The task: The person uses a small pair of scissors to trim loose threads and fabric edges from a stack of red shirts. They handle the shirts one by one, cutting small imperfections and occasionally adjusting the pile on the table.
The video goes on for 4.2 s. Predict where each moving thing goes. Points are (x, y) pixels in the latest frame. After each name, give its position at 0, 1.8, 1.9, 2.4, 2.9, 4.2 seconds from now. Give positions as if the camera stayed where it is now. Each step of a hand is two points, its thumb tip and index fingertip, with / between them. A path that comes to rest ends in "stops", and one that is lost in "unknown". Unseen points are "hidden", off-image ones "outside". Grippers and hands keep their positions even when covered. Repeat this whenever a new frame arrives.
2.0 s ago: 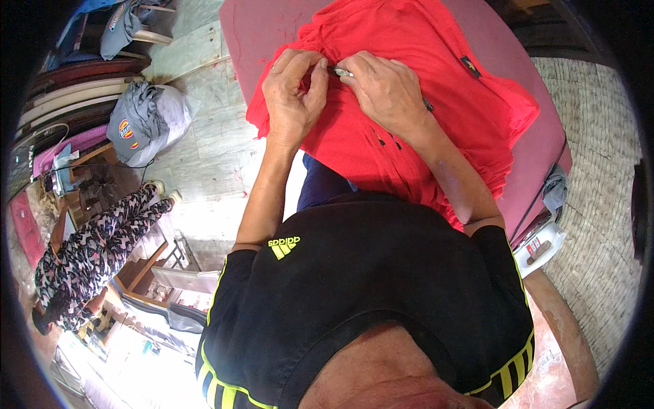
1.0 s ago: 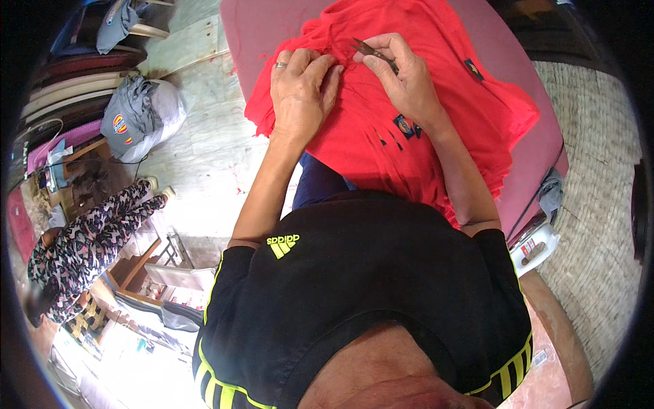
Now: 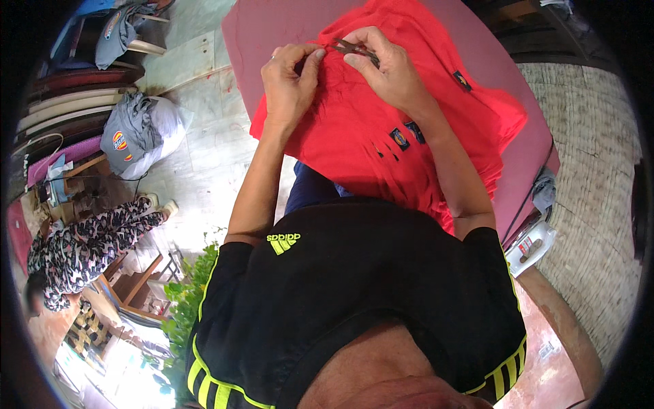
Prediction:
small metal thread snips: (356, 50) (357, 59) (352, 61) (335, 62) (365, 36) (407, 37)
red shirt with black label: (368, 87) (362, 85) (362, 84) (360, 83) (367, 73) (400, 70)
left hand: (323, 54)/(314, 51) (312, 61)/(313, 56) (312, 63)/(312, 58) (309, 65)/(310, 59) (338, 57)/(334, 40) (371, 48)/(371, 30)
right hand: (347, 58)/(350, 41) (349, 65)/(344, 51) (345, 67)/(342, 51) (336, 67)/(339, 56) (349, 39)/(344, 19) (397, 44)/(398, 36)

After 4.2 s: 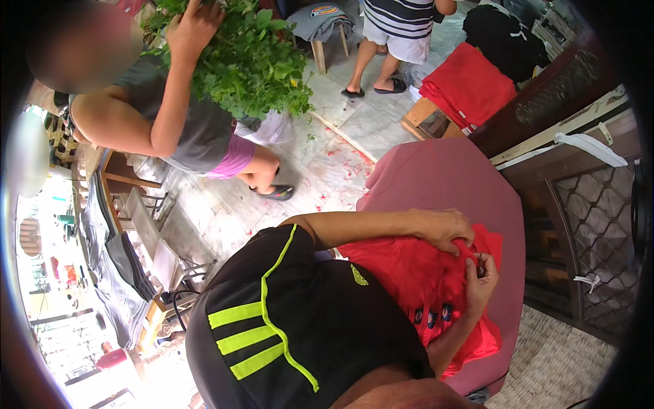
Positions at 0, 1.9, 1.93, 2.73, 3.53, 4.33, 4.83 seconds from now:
small metal thread snips: (477, 263) (474, 264) (471, 270) (491, 265) (447, 290) (485, 283) (471, 269)
red shirt with black label: (455, 281) (450, 277) (448, 279) (451, 279) (435, 291) (459, 292) (453, 285)
left hand: (454, 257)/(465, 247) (446, 238)/(461, 233) (445, 235)/(459, 232) (448, 232)/(448, 229) (429, 249)/(435, 246) (455, 260)/(463, 248) (458, 249)/(461, 250)
right hand: (468, 262)/(473, 258) (458, 263)/(465, 256) (457, 265)/(465, 258) (479, 259)/(490, 253) (433, 283)/(447, 274) (476, 275)/(478, 270) (470, 263)/(478, 259)

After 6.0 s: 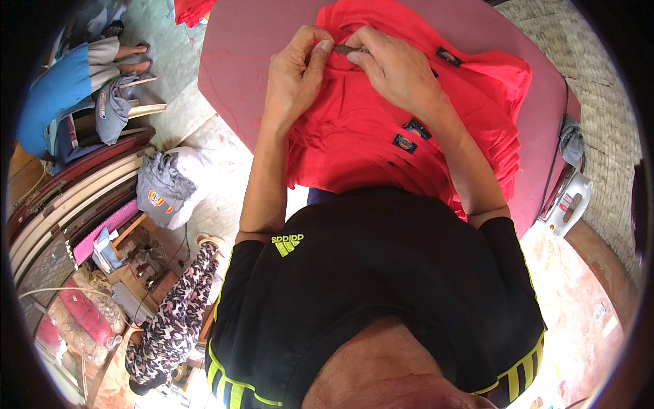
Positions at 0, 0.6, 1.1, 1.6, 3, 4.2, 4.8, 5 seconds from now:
small metal thread snips: (348, 50) (365, 46) (365, 53) (366, 54) (349, 63) (373, 48) (367, 97) (359, 100)
left hand: (326, 44)/(328, 44) (224, 77)/(208, 70) (324, 62)/(322, 46) (319, 59)/(318, 53) (318, 58)/(316, 55) (338, 70)/(329, 64) (332, 91)/(328, 92) (333, 92)/(329, 94)
right hand: (351, 56)/(356, 46) (349, 55)/(346, 38) (345, 64)/(345, 48) (343, 58)/(345, 48) (348, 71)/(348, 58) (354, 60)/(353, 34) (368, 106)/(365, 92) (365, 108)/(362, 97)

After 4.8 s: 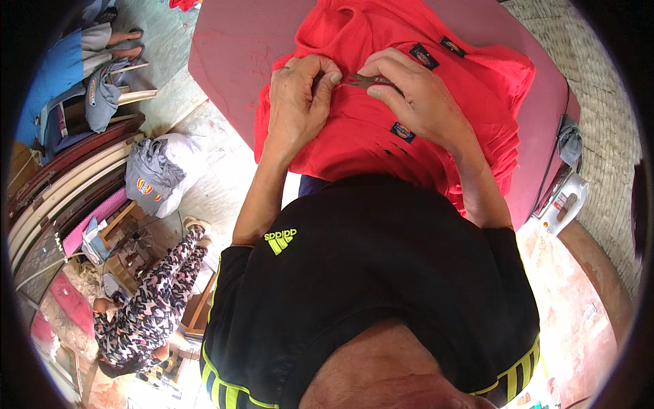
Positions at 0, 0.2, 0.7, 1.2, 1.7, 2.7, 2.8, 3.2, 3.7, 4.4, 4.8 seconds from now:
small metal thread snips: (369, 81) (361, 83) (387, 88) (385, 83) (376, 84) (379, 81) (378, 79) (368, 82) (363, 74) (390, 82) (396, 79)
red shirt with black label: (383, 74) (383, 74) (384, 75) (386, 76) (385, 78) (384, 78) (385, 79) (385, 80) (385, 77) (369, 74) (369, 74)
left hand: (333, 74)/(329, 74) (334, 74)/(329, 76) (291, 75)/(289, 69) (340, 90)/(337, 82) (340, 89)/(334, 89) (337, 88)/(332, 88) (337, 89)/(332, 88) (339, 90)/(332, 89) (338, 87)/(332, 89) (181, 106)/(182, 99) (249, 102)/(247, 89)

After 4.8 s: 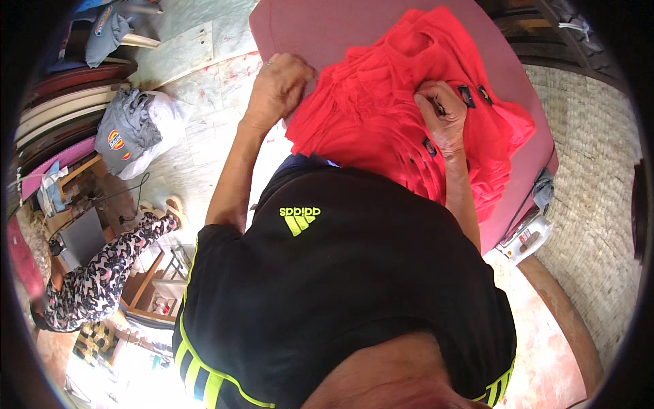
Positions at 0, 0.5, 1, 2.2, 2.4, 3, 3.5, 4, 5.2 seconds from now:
small metal thread snips: (437, 105) (436, 106) (437, 107) (433, 94) (451, 69) (461, 71) (456, 87) (453, 120) (473, 98)
red shirt with black label: (417, 92) (417, 92) (421, 93) (445, 101) (450, 95) (449, 94) (453, 92) (444, 92) (442, 94)
left hand: (294, 74)/(301, 61) (317, 67)/(323, 59) (330, 83)/(329, 70) (404, 64)/(406, 40) (421, 70)/(423, 47) (412, 46)/(424, 51) (418, 72)/(423, 61) (393, 72)/(396, 59) (393, 58)/(399, 54)
right hand: (416, 96)/(420, 96) (416, 97)/(420, 97) (418, 99)/(421, 93) (419, 86)/(423, 80) (437, 63)/(438, 63) (448, 53)/(455, 50) (436, 80)/(444, 65) (437, 103)/(443, 89) (448, 81)/(456, 68)

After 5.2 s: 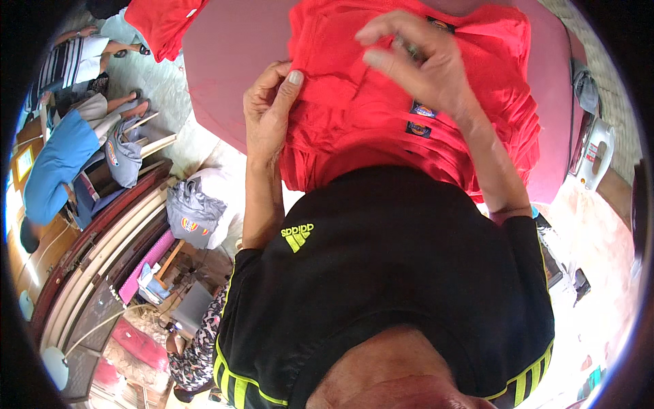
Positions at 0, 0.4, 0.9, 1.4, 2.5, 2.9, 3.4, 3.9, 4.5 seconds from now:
small metal thread snips: (411, 49) (406, 65) (460, 100) (507, 135) (522, 151) (533, 155) (511, 83) (488, 55) outside
red shirt with black label: (393, 59) (392, 59) (402, 65) (410, 67) (425, 67) (417, 65) (441, 56) (429, 51) (421, 26)
left hand: (306, 77)/(309, 68) (296, 76)/(300, 65) (280, 86)/(285, 83) (281, 78)/(288, 75) (391, 84)/(393, 77) (445, 124)/(455, 125) (416, 91)/(407, 51) (403, 14)/outside outside
right hand: (369, 54)/(363, 34) (379, 68)/(372, 48) (439, 97)/(444, 80) (505, 134)/(505, 114) (498, 142)/(498, 134) (519, 144)/(513, 135) (509, 89)/(510, 80) (476, 57)/(478, 50) outside

